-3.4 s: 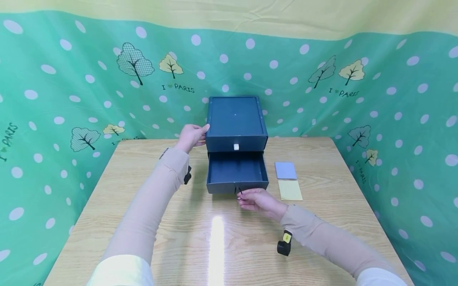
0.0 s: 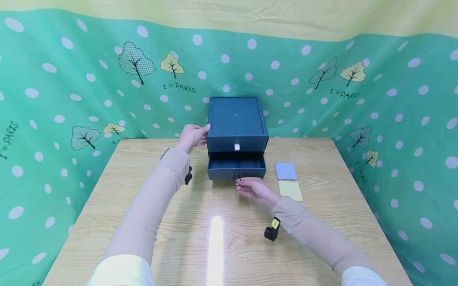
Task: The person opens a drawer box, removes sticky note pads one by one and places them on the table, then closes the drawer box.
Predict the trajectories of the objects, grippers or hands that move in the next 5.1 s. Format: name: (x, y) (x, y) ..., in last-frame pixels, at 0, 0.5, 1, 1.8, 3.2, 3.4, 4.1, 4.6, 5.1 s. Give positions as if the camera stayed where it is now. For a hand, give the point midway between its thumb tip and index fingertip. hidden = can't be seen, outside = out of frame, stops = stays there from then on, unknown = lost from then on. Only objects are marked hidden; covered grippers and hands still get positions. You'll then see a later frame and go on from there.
dark blue drawer with black loop handle: (236, 168) (236, 167) (236, 166) (236, 165) (236, 162) (237, 161) stops
right hand: (236, 182) (235, 180) (235, 178) (235, 176) (234, 171) (234, 169) (234, 167) stops

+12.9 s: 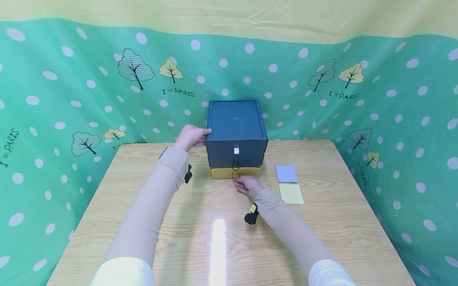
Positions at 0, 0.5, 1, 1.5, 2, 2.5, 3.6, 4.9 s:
right hand: (233, 180) (233, 182) (233, 184) (234, 186) (234, 186) (235, 188) (234, 191) (235, 199)

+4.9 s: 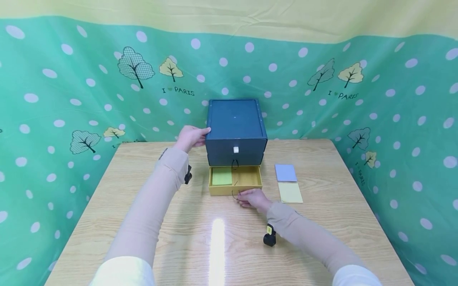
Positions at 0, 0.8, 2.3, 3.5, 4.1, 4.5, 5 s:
yellow drawer: (235, 180) (236, 181) (237, 185) (237, 188) (238, 189) stops
right hand: (235, 198) (236, 200) (238, 207) (237, 215) (237, 218) (236, 220) (236, 223)

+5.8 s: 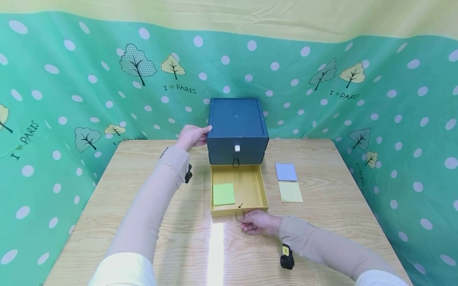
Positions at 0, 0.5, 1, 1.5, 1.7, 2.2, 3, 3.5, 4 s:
right hand: (237, 224) (237, 230) (237, 231) (234, 222) (233, 212) (233, 197) (233, 181) (233, 177) (235, 175)

